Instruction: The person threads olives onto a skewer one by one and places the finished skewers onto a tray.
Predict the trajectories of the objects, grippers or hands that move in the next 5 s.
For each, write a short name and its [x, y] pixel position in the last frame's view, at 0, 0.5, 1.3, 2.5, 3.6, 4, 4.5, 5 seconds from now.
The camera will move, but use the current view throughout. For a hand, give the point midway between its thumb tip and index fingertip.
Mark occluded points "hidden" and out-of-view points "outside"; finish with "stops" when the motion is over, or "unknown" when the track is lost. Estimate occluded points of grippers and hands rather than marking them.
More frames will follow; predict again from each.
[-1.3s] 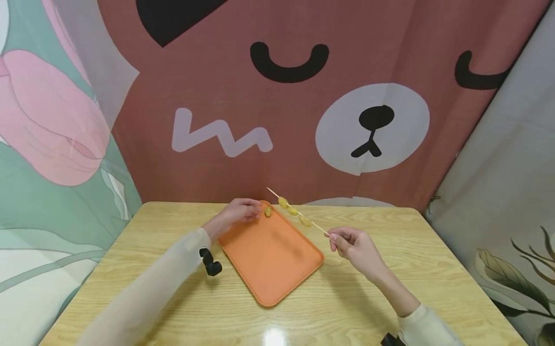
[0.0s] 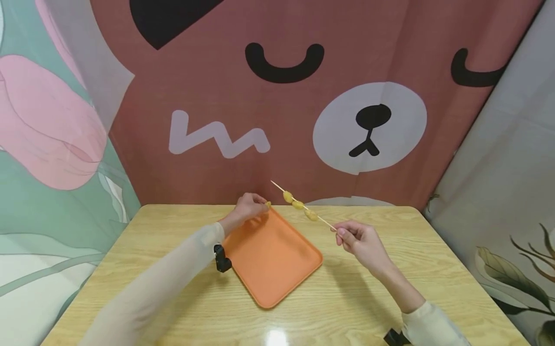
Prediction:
wooden skewer with green olives: [299, 206] [296, 208] [290, 215] [286, 220] [282, 224] stops
green olive: [268, 205] [260, 203] [249, 206] [247, 202] [246, 201] [247, 202] [248, 205] [252, 200]
left hand: [270, 207] [263, 203] [250, 203] [249, 197] [246, 196] [245, 203] [248, 205] [254, 198]
right hand: [337, 230] [336, 231] [332, 234] [330, 238] [325, 245] [320, 250] [316, 251] [313, 253]

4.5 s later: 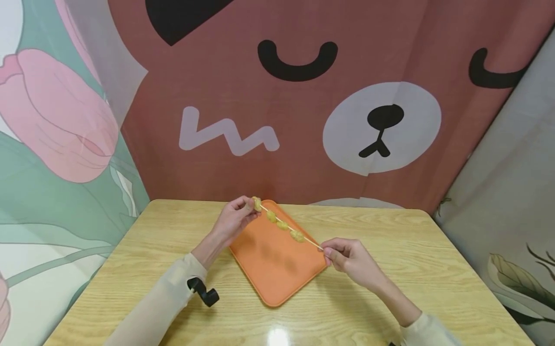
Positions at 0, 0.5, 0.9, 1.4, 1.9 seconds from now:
right hand: [324, 252] [320, 254] [317, 258] [314, 261] [302, 263]

